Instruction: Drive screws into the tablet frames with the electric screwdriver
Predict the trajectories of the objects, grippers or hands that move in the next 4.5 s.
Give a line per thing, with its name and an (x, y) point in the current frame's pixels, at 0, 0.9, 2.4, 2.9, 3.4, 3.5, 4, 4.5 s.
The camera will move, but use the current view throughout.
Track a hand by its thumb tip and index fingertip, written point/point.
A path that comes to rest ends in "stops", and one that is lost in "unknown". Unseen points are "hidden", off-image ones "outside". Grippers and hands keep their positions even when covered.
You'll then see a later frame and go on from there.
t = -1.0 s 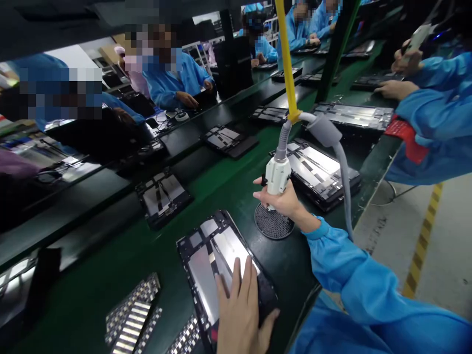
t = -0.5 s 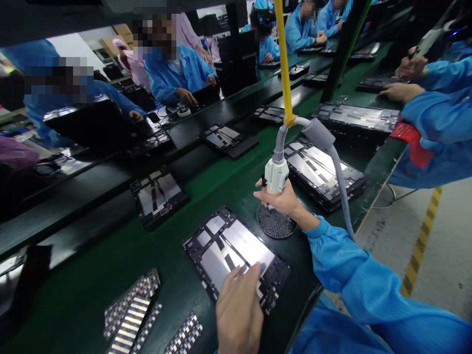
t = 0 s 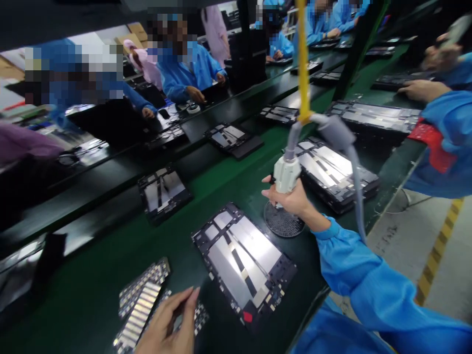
white electric screwdriver: (286, 175) (199, 229) (261, 203) (281, 176) (275, 179) (275, 180) (216, 214) (197, 223)
dark strip of small circuit boards: (193, 317) hidden (193, 321) (197, 311) (201, 302) (196, 311) outside outside
right hand: (265, 191)/(268, 182) (163, 276)/(170, 254) (218, 243)/(223, 224) (257, 195)/(260, 185) (255, 197)/(258, 189) (255, 197)/(258, 187) (192, 250)/(196, 234) (169, 260)/(175, 243)

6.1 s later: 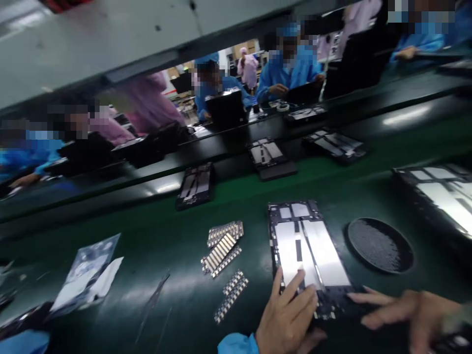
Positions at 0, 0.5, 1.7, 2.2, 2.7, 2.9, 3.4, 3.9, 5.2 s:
white electric screwdriver: (367, 236) (450, 276) hidden (350, 224) (454, 198) (428, 196) (417, 198) outside (297, 203)
black and silver tablet frame: (308, 258) (266, 220) (198, 181) stops
black and silver tablet frame: (267, 154) (267, 154) (260, 158) (271, 183) (305, 258) (304, 256) (326, 254) (326, 263) (326, 263)
left hand: (328, 338)/(318, 302) (252, 256)/(255, 238) (253, 175)/(252, 170) (262, 192)/(259, 177) (335, 333)/(336, 290) (358, 319)/(362, 276) (360, 300)/(394, 293) (289, 259)/(280, 256) (290, 239)/(283, 234)

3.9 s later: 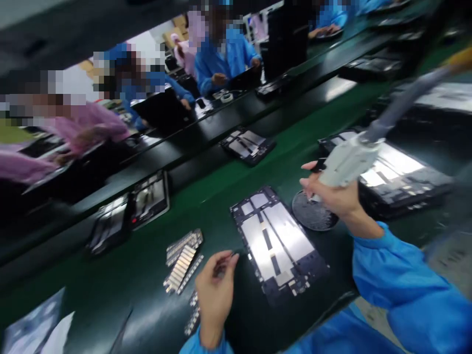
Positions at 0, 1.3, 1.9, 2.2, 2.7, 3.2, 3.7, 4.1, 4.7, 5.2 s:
white electric screwdriver: (348, 162) (227, 203) (227, 210) (240, 197) (334, 170) (312, 168) (305, 171) (261, 185) (244, 188) (232, 196)
dark strip of small circuit boards: (194, 313) (194, 313) (194, 313) (198, 305) (200, 303) stops
left hand: (235, 258)/(231, 256) (241, 234)/(234, 232) (175, 321)/(179, 315) (200, 309)/(190, 307) unknown
right hand: (297, 180)/(302, 170) (208, 231)/(210, 223) (207, 239)/(210, 230) (209, 235)/(211, 214) (293, 190)/(300, 183) (284, 186)/(286, 178) (282, 187)/(283, 179) (236, 214)/(237, 202) (218, 218)/(221, 206) (211, 223)/(214, 211)

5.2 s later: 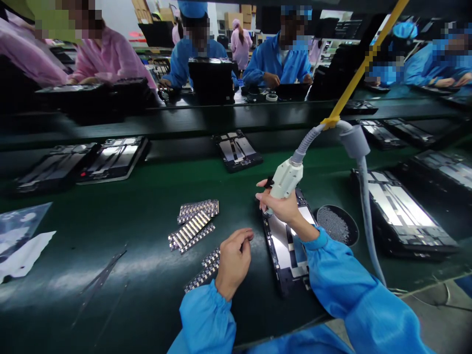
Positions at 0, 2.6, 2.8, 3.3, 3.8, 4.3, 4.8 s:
white electric screwdriver: (285, 180) hidden (284, 217) (343, 206) (360, 189) (340, 194) (364, 188)
black and silver tablet frame: (237, 149) (208, 139) (218, 154) (242, 190) (275, 240) (271, 243) (279, 243)
left hand: (244, 239)/(255, 237) (208, 151)/(201, 149) unknown

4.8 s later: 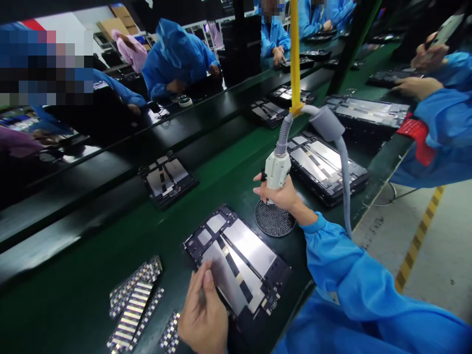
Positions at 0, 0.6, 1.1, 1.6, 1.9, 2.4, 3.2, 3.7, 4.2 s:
white electric screwdriver: (277, 170) (275, 174) (271, 180) (182, 246) (179, 246) (180, 260) (281, 175) (269, 178) (265, 180)
dark strip of small circuit boards: (170, 332) (170, 332) (170, 332) (170, 332) (170, 332) (170, 332) (180, 332) (184, 326) (187, 321)
left hand: (212, 274)/(198, 262) (184, 293)/(173, 297) (200, 288)/(200, 289) (205, 270)/(201, 271) (207, 269)/(199, 270) (171, 299)/(178, 292) (176, 336)/(169, 332) unknown
right hand: (253, 189)/(256, 182) (252, 191)/(253, 184) (233, 212)/(234, 195) (148, 303)/(148, 277) (154, 294)/(153, 270) (154, 306)/(156, 288) (253, 202)/(258, 192) (247, 199)/(247, 189) (247, 199)/(248, 190)

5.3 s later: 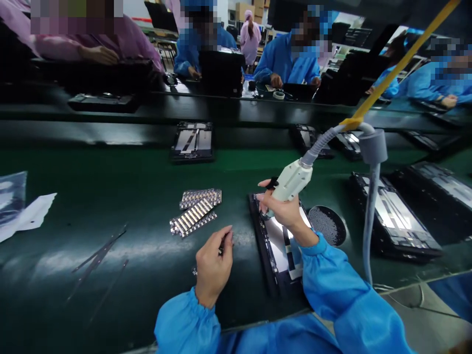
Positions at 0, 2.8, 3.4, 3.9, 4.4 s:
white electric screwdriver: (292, 182) (335, 205) (380, 198) (361, 197) (394, 201)
black and silver tablet frame: (310, 139) (294, 172) (287, 232) stops
left hand: (230, 236)/(231, 228) (260, 180)/(278, 166) (263, 281)/(281, 270) unknown
right hand: (257, 196)/(261, 185) (321, 214)/(318, 203) (344, 196)/(346, 193) (334, 196)/(337, 193) (342, 199)/(346, 192)

